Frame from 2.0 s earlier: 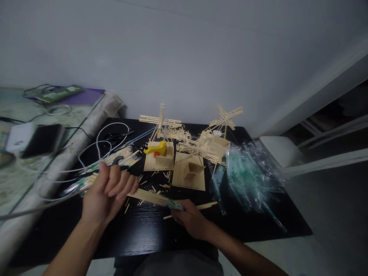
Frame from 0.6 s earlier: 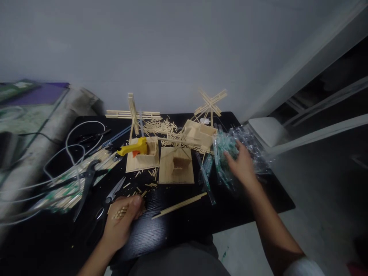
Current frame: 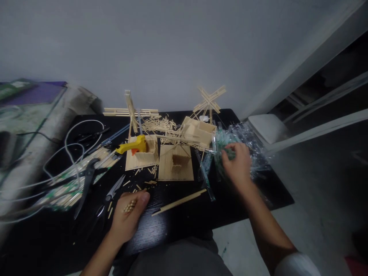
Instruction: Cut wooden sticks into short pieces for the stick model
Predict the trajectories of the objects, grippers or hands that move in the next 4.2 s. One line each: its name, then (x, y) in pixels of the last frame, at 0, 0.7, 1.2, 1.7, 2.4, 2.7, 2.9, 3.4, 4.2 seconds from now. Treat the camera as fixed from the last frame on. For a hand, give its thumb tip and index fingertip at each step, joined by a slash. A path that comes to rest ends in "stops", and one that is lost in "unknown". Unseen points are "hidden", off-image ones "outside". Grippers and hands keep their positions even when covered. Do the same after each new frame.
bundle of wooden sticks: (135, 203) (134, 203) (129, 205) (126, 208) (155, 200) (155, 198) (157, 198) (159, 197) (161, 196)
left hand: (146, 192)/(133, 214) (146, 191)/(134, 215) (140, 191)/(132, 215) (124, 195)/(120, 221) (149, 203)/(150, 202) (147, 203)/(149, 202) (148, 203)/(149, 203) (148, 205)/(148, 205) (142, 204)/(144, 207)
right hand: (225, 152)/(225, 150) (229, 149)/(227, 150) (213, 143)/(215, 140) (138, 221)/(138, 204) (165, 199)/(166, 198) (166, 198)/(165, 195) (168, 197)/(166, 194) (168, 197)/(170, 196) (176, 185)/(176, 184)

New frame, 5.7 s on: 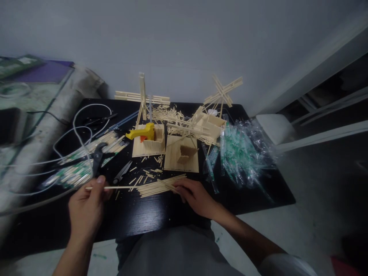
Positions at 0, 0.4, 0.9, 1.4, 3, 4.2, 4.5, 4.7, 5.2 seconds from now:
flat wooden measuring stick: (182, 194) (181, 193) (180, 201) (185, 202) (183, 204) (176, 198) stops
single thin wooden stick: hidden (125, 188) (132, 190) (130, 189) (155, 189) (165, 179) (165, 179) (160, 180) (160, 183)
black cutting pliers: (97, 163) (97, 163) (97, 163) (97, 163) (97, 163) (87, 167) (89, 176) (91, 183) (108, 181)
right hand: (177, 187)/(171, 190) (174, 190)/(170, 194) (172, 195)/(174, 205) (173, 192)/(175, 204) (167, 190)/(172, 202) (170, 187)/(168, 191) (169, 186)/(166, 192) (167, 190)/(166, 195) (168, 193)/(171, 203)

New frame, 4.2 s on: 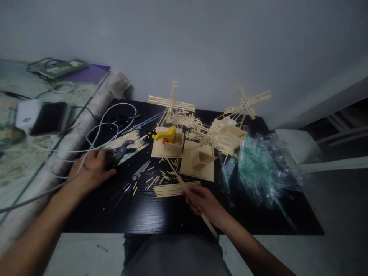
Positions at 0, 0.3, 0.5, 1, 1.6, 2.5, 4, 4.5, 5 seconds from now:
flat wooden measuring stick: (194, 203) (195, 205) (195, 203) (196, 205) (200, 200) (207, 194) (206, 192) (206, 190) (203, 193)
black cutting pliers: (110, 159) (113, 168) (115, 175) (131, 176) (147, 183) (175, 191) stops
right hand: (187, 191)/(183, 195) (186, 190)/(180, 195) (185, 194)/(180, 199) (185, 197)/(184, 208) (191, 192)/(182, 195) (195, 187)/(197, 201) (196, 186)/(199, 200) (196, 188)/(194, 195) (188, 185)/(200, 202)

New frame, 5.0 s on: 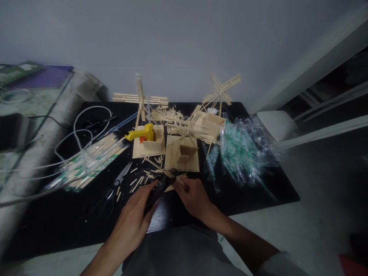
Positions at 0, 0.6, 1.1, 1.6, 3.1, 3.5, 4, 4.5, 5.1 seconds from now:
flat wooden measuring stick: (185, 186) (186, 185) (193, 184) (189, 175) (184, 172) stops
single thin wooden stick: (167, 173) (167, 173) (138, 158) (161, 174) (161, 174) (171, 187) (161, 202) (166, 200) (149, 192)
black cutting pliers: (157, 192) (156, 190) (135, 182) (141, 192) (152, 200) (150, 200) (136, 174) (146, 173) (132, 176)
short cut wooden piece: hidden hidden hidden hidden hidden hidden hidden (175, 212) (193, 157)
left hand: (155, 200)/(158, 183) (154, 198)/(155, 181) (140, 188)/(137, 178) (147, 191)/(141, 199) (153, 202)/(149, 205) (153, 199)/(146, 204) (148, 182)/(147, 183) (158, 181)/(153, 184) (145, 182)/(139, 192)
right hand: (172, 181)/(186, 195) (168, 181)/(186, 196) (187, 183)/(182, 178) (180, 175)/(176, 175) (173, 199)/(165, 189) (173, 199)/(165, 188) (169, 220)/(163, 217) (175, 215)/(167, 215) (194, 156)/(195, 157)

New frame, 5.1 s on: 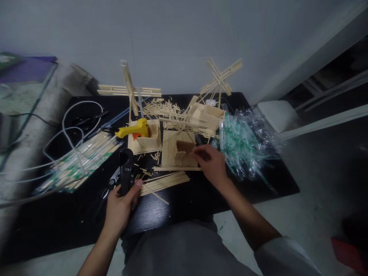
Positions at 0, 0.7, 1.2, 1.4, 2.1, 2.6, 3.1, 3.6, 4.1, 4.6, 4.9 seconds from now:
flat wooden measuring stick: (181, 169) (181, 169) (181, 169) (181, 169) (180, 169) (173, 175) (167, 183) (168, 184) (175, 199) (168, 187) (169, 187)
single thin wooden stick: (147, 189) (148, 189) (148, 189) (148, 189) (147, 190) (133, 179) (136, 177) (138, 180) (156, 190) (161, 181) (164, 182)
black cutting pliers: (127, 175) (128, 175) (128, 176) (130, 175) (124, 176) (75, 182) (78, 180) (78, 179) (108, 174) (105, 172) (125, 186)
short cut wooden piece: (190, 153) (183, 151) (187, 153) (190, 154) hidden hidden hidden hidden hidden hidden hidden
left hand: (140, 180)/(135, 191) (141, 181)/(139, 186) (142, 183)/(139, 186) (143, 182)/(139, 186) (139, 182)/(136, 188) (113, 175)/(108, 184) (112, 173)/(108, 182) (111, 175)/(110, 178) (128, 176)/(125, 180) (122, 179)/(119, 184) (135, 187)/(133, 191)
right hand: (191, 152)/(193, 153) (189, 152)/(181, 152) (191, 154)/(188, 154) (194, 155)/(192, 155) (188, 171)/(186, 168) (188, 178)/(183, 179) (181, 186)/(177, 188) (179, 187)/(177, 189) (174, 198)/(176, 201) (171, 188)/(173, 196) (170, 187)/(171, 195)

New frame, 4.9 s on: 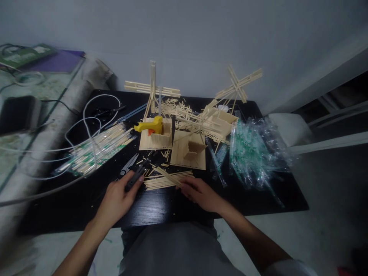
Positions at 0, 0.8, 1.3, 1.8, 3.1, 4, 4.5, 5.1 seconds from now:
flat wooden measuring stick: (179, 184) (178, 192) (184, 177) (183, 179) (184, 177) (190, 187) (188, 181) (194, 181)
single thin wooden stick: (171, 179) (172, 186) (180, 175) (178, 175) (180, 175) (186, 183) (183, 176) (167, 162)
black cutting pliers: (135, 178) (140, 165) (139, 177) (151, 181) (154, 180) (161, 187) (161, 183) (142, 172)
left hand: (145, 180)/(142, 184) (156, 172)/(147, 188) (145, 181)/(143, 171) (153, 188)/(157, 168) (153, 185)/(159, 167) (158, 191)/(165, 173) (158, 188)/(164, 169) (145, 178)/(146, 159)
right hand: (179, 184)/(178, 193) (174, 190)/(175, 198) (184, 178)/(179, 182) (183, 179)/(175, 180) (184, 179)/(177, 182) (177, 183)/(181, 189) (176, 174)/(180, 185) (175, 176)/(187, 188)

